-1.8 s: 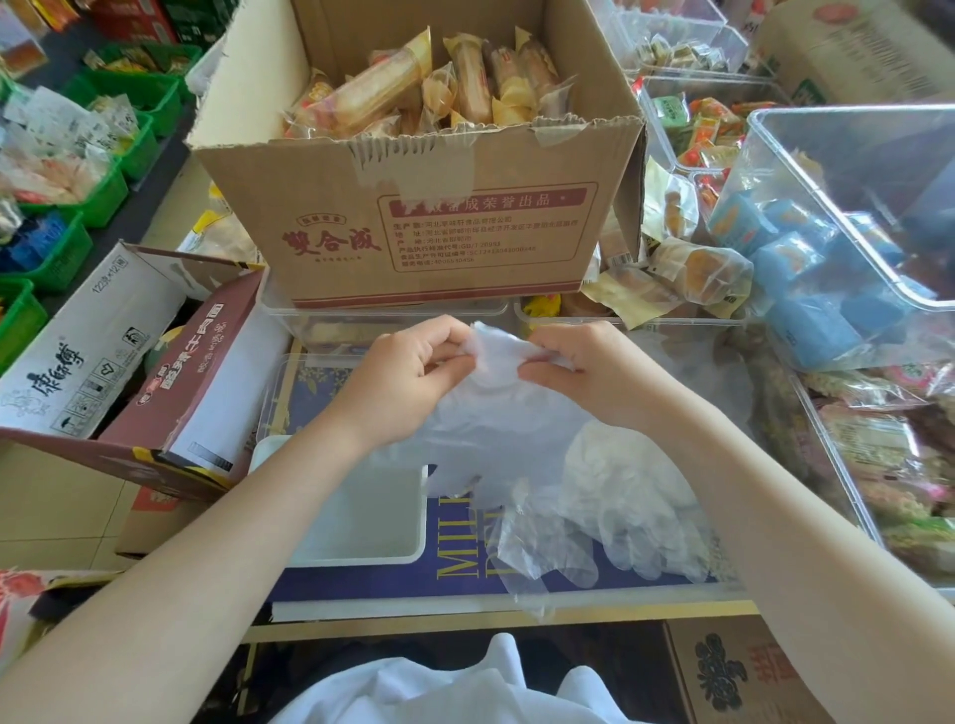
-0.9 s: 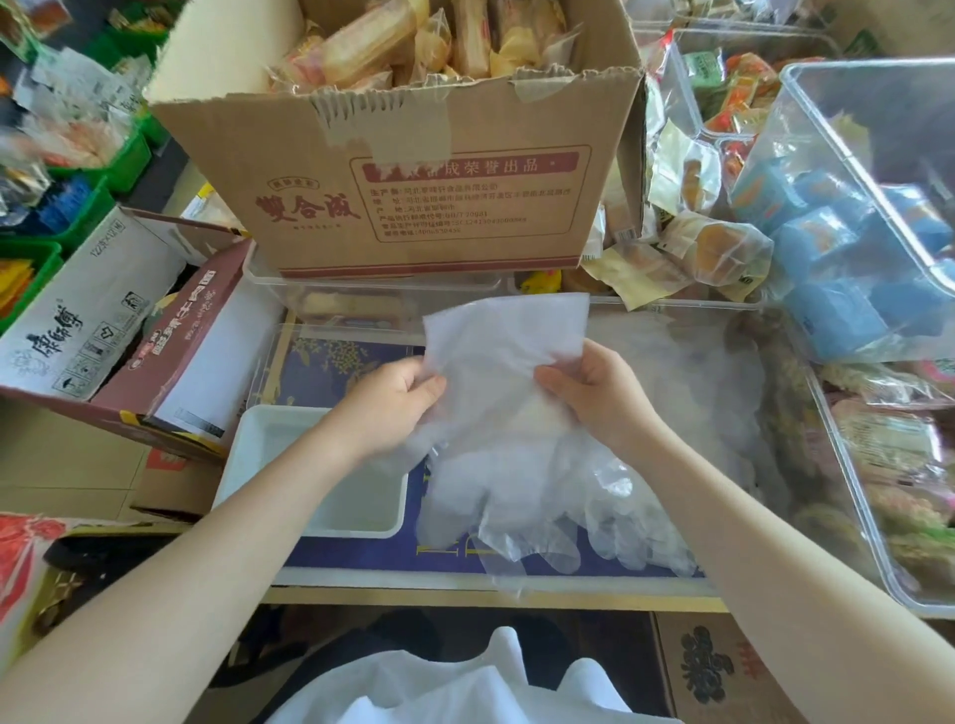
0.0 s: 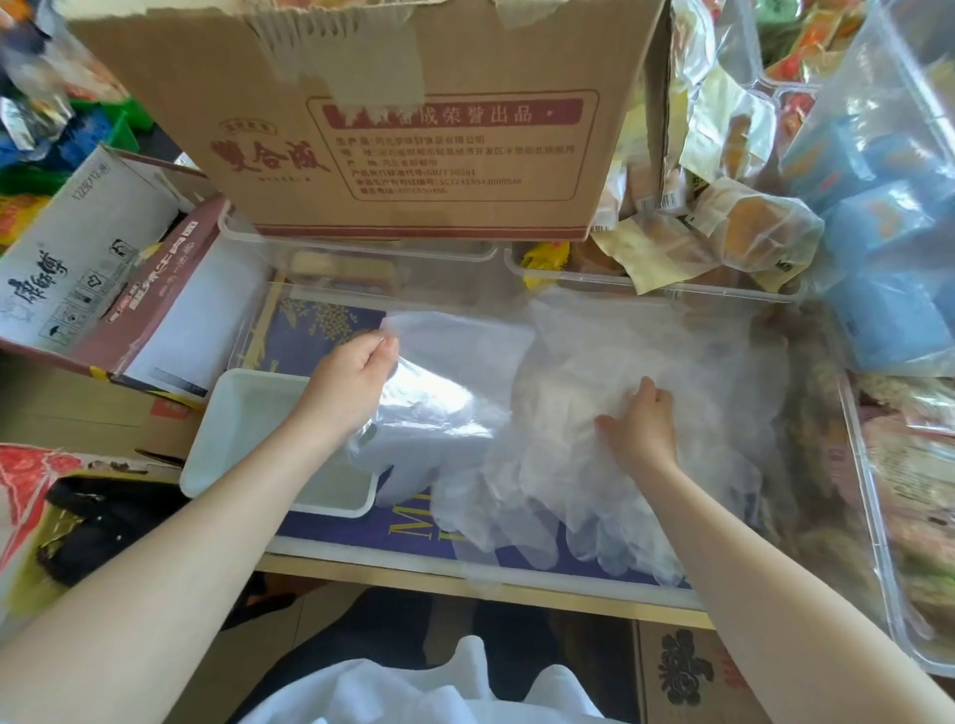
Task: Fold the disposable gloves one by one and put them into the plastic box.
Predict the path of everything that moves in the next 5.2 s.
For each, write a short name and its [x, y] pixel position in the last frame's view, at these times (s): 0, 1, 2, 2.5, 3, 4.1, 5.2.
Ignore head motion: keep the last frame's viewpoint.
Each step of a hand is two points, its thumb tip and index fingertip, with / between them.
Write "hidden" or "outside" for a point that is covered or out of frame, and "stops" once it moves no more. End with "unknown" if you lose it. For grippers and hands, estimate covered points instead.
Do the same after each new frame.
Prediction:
clear disposable plastic gloves: [440, 403] [414, 358] [367, 388] [349, 363] [351, 351] [372, 402] [383, 382]
clear disposable plastic glove: [597, 411] [538, 377] [437, 389] [396, 348] [505, 366] [455, 316] hidden
left hand: [387, 334]/[388, 362] [367, 283]/[365, 313] [378, 337]/[374, 345] [352, 306]/[348, 315] [315, 269]/[335, 283] [405, 339]/[412, 387] [387, 334]/[425, 348]
right hand: [603, 414]/[640, 385] [575, 390]/[578, 386] [464, 382]/[485, 363] [434, 320]/[449, 304] [590, 345]/[581, 381] [401, 378]/[413, 342] [402, 380]/[425, 327]

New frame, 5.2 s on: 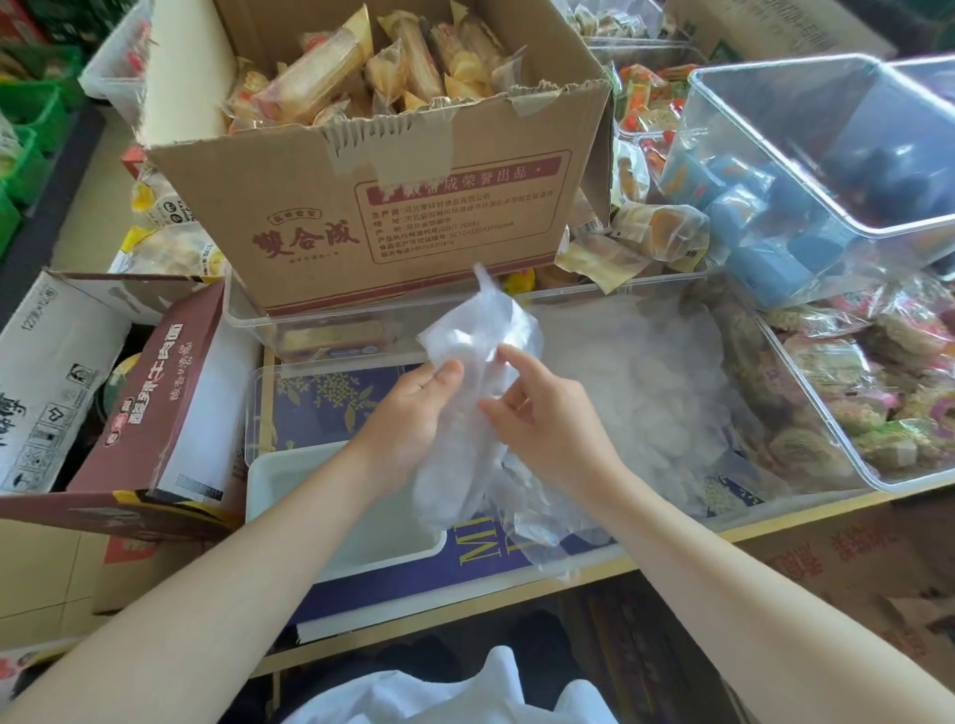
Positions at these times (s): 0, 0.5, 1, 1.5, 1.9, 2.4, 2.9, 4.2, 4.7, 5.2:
clear disposable plastic gloves: [466, 400] [474, 382] [479, 391] [482, 407] [487, 414] [511, 380] [555, 392] [473, 427] [467, 408] [503, 411]
clear disposable plastic glove: hidden hidden hidden hidden hidden hidden hidden hidden [588, 414] [534, 354]
left hand: [466, 356]/[489, 364] [480, 359]/[507, 363] [453, 368]/[482, 371] [460, 369]/[487, 399] [444, 353]/[476, 375] [500, 388]/[513, 381] [502, 370]/[495, 369] [425, 379]/[420, 415] [420, 371]/[410, 404] [480, 384]/[478, 406]
right hand: [487, 392]/[488, 346] [470, 380]/[502, 326] [551, 329]/[562, 339] [540, 342]/[518, 359] [531, 342]/[553, 352] [561, 346]/[568, 302] [574, 377]/[570, 387] [596, 448]/[604, 405] [611, 394]/[609, 408] [539, 438]/[548, 451]

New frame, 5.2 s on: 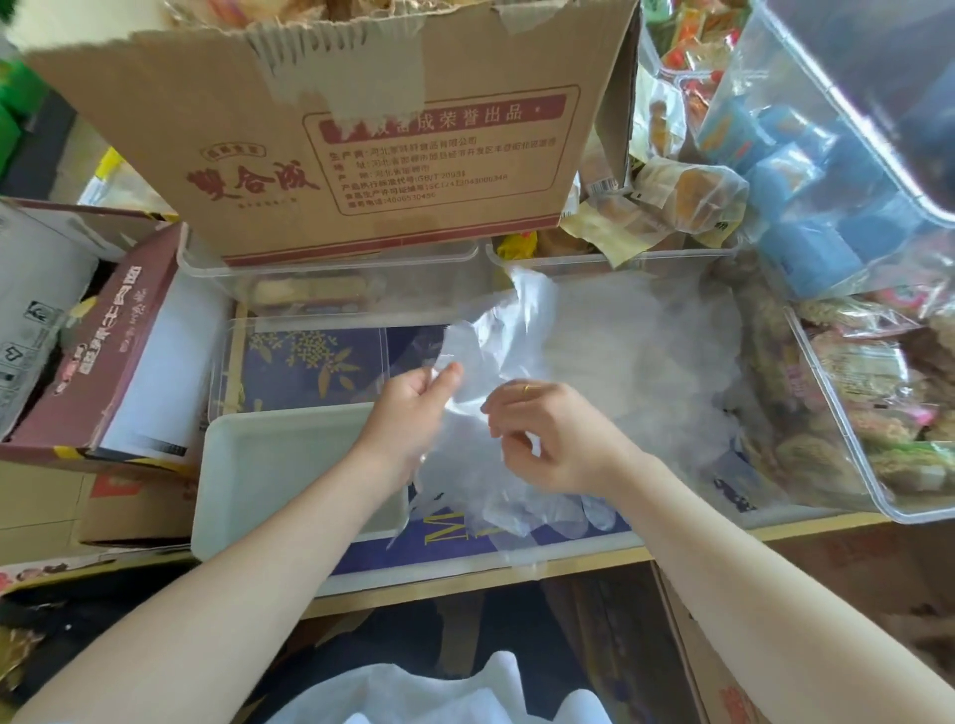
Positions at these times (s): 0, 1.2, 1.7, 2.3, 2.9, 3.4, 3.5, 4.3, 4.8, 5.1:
clear disposable plastic gloves: [475, 396] [434, 374] [439, 311] [482, 399] [495, 387] [472, 388] [476, 393] [372, 441] [355, 446] [375, 434]
clear disposable plastic glove: [515, 336] [538, 377] [603, 288] [493, 400] hidden hidden hidden hidden hidden hidden
clear disposable plastic glove: hidden hidden hidden hidden hidden hidden hidden hidden [503, 400] [524, 381]
left hand: [454, 362]/[450, 387] [395, 307]/[408, 327] [383, 247]/[387, 291] [440, 320]/[460, 328] [444, 365]/[436, 373] [429, 369]/[416, 387] [419, 388]/[390, 402] [302, 367]/[294, 407] [305, 370]/[299, 416] [320, 360]/[308, 401]
right hand: [509, 432]/[519, 445] [569, 341]/[567, 347] [666, 257]/[636, 254] [549, 346]/[558, 359] [577, 365]/[584, 358] [526, 365]/[527, 374] [525, 363]/[524, 366] [437, 459]/[443, 446] [503, 398]/[519, 400] [524, 370]/[523, 371]

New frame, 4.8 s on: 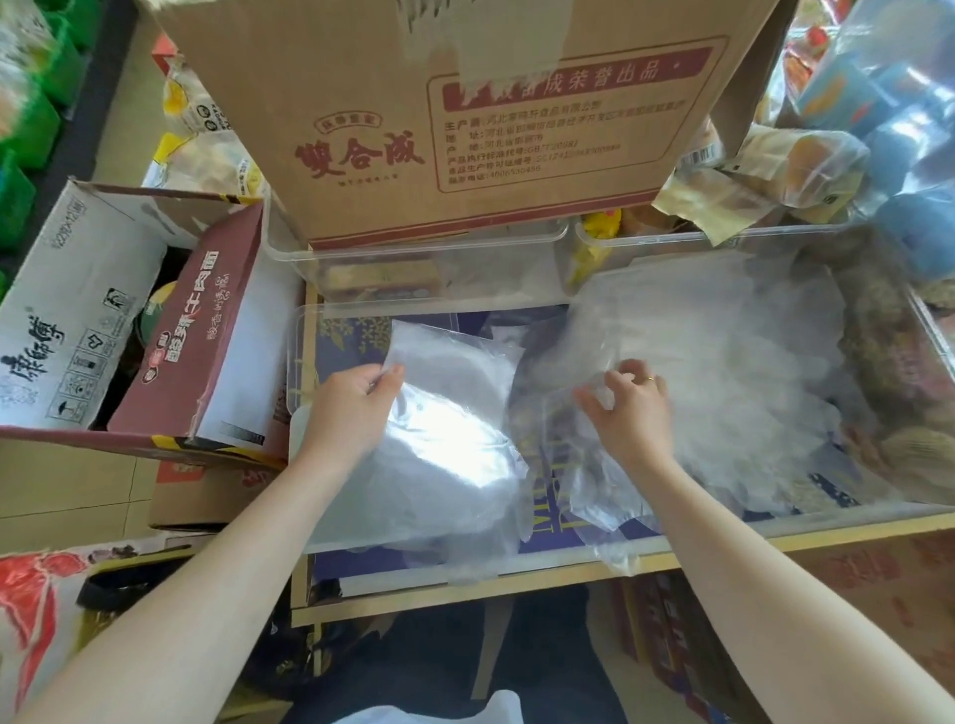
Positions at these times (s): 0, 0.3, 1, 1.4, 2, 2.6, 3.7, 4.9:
clear disposable plastic gloves: [445, 436] [464, 424] [530, 420] [551, 384] [552, 363] [566, 408] [587, 380] [661, 349]
clear disposable plastic glove: [582, 388] [626, 369] [710, 322] [586, 345] [580, 366] [594, 411] hidden hidden
left hand: [395, 358]/[386, 405] [408, 347]/[394, 390] [486, 330]/[482, 371] [523, 314]/[540, 329] [528, 321]/[540, 340] [525, 341]/[573, 358] [536, 366]/[532, 369] [619, 384]/[622, 356]
right hand: [584, 387]/[598, 389] [627, 357]/[623, 359] [725, 306]/[737, 316] [581, 421]/[571, 408] [577, 453]/[600, 453] [666, 364]/[679, 375] [651, 343]/[659, 317] [724, 296]/[725, 304]

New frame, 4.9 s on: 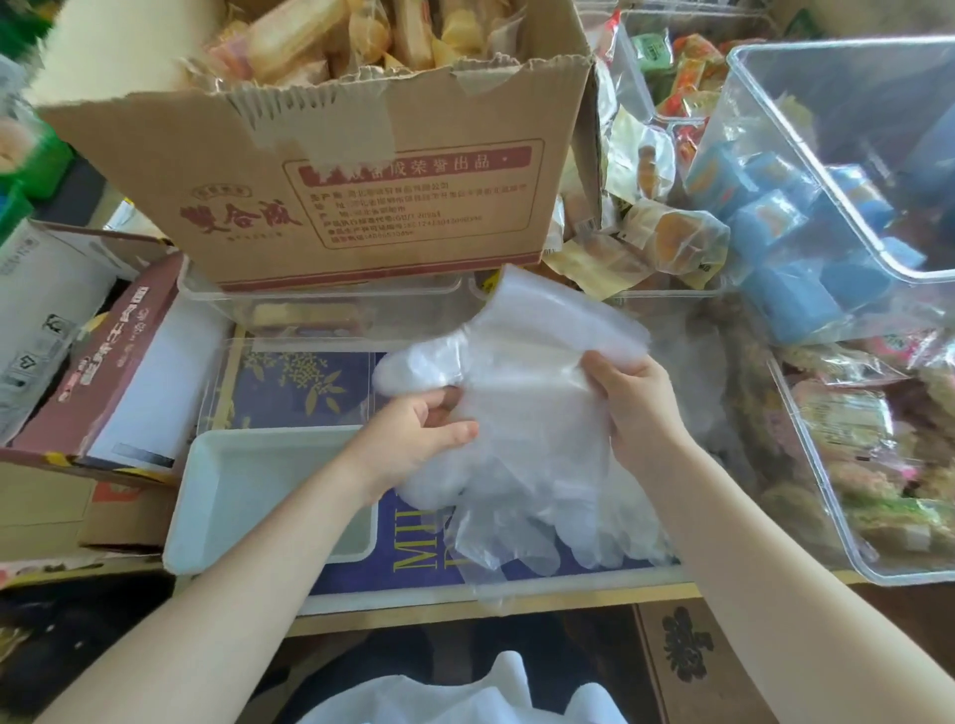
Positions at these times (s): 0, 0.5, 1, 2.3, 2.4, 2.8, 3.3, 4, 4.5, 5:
clear disposable plastic gloves: [522, 396] [513, 387] [507, 393] [487, 393] [482, 417] [441, 407] [416, 422] [327, 471] [278, 445] [266, 412]
left hand: [476, 426]/[483, 401] [455, 409]/[442, 395] [464, 420]/[461, 398] [407, 389]/[406, 381] [392, 394]/[408, 383] [395, 393]/[358, 387] [375, 393]/[360, 350] [269, 427]/[334, 388] [245, 428]/[237, 390] [241, 392]/[215, 347]
right hand: [583, 350]/[586, 358] [548, 376]/[548, 359] [545, 372]/[539, 347] [538, 376]/[528, 354] [555, 383]/[537, 367] [484, 388]/[492, 353] [434, 397]/[446, 398] [354, 439]/[332, 436] [335, 444]/[333, 433] [308, 394]/[315, 405]

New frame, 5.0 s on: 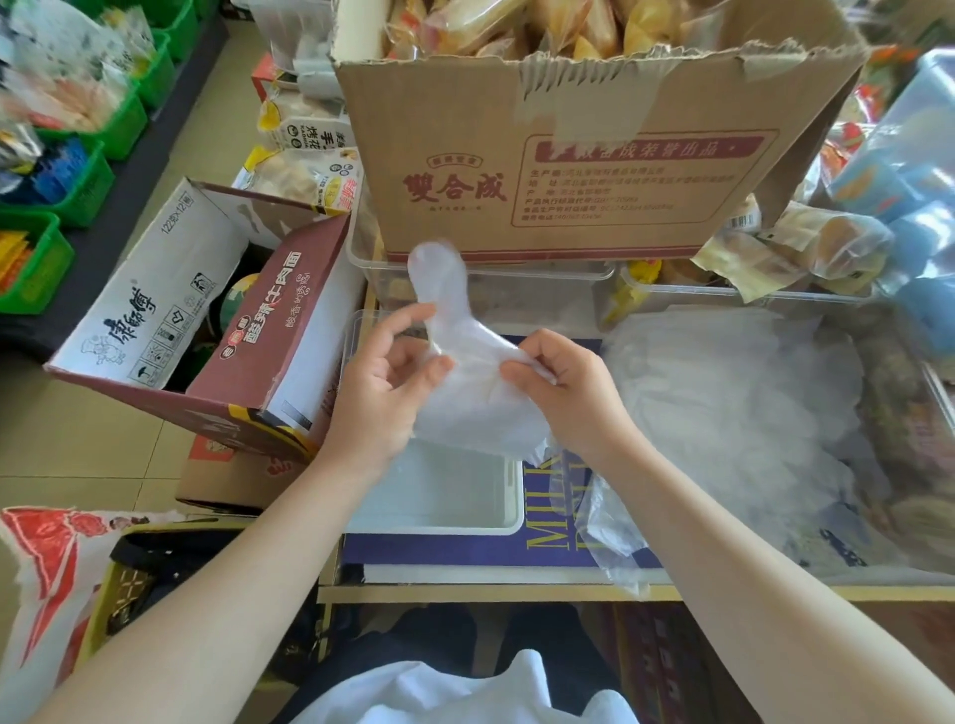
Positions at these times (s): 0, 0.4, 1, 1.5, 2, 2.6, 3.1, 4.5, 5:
clear disposable plastic gloves: [475, 381] [481, 378] [491, 413] [479, 408] [432, 466] [437, 467] [447, 467] [408, 461] [408, 461]
clear disposable plastic glove: hidden hidden hidden hidden hidden hidden hidden [676, 376] [702, 448]
left hand: [458, 359]/[443, 313] [463, 347]/[433, 332] [484, 369]/[476, 322] [465, 387]/[472, 387] [382, 439]/[375, 467] [412, 487]/[417, 441] [406, 488]/[420, 425] [693, 328]/[711, 342] [681, 366]/[699, 374]
right hand: [502, 367]/[518, 378] [508, 366]/[535, 383] [508, 343]/[487, 310] [488, 404]/[491, 389] [480, 432]/[470, 429] [472, 466]/[465, 422] [502, 488]/[510, 491] [701, 379]/[723, 367] [732, 371]/[744, 382]

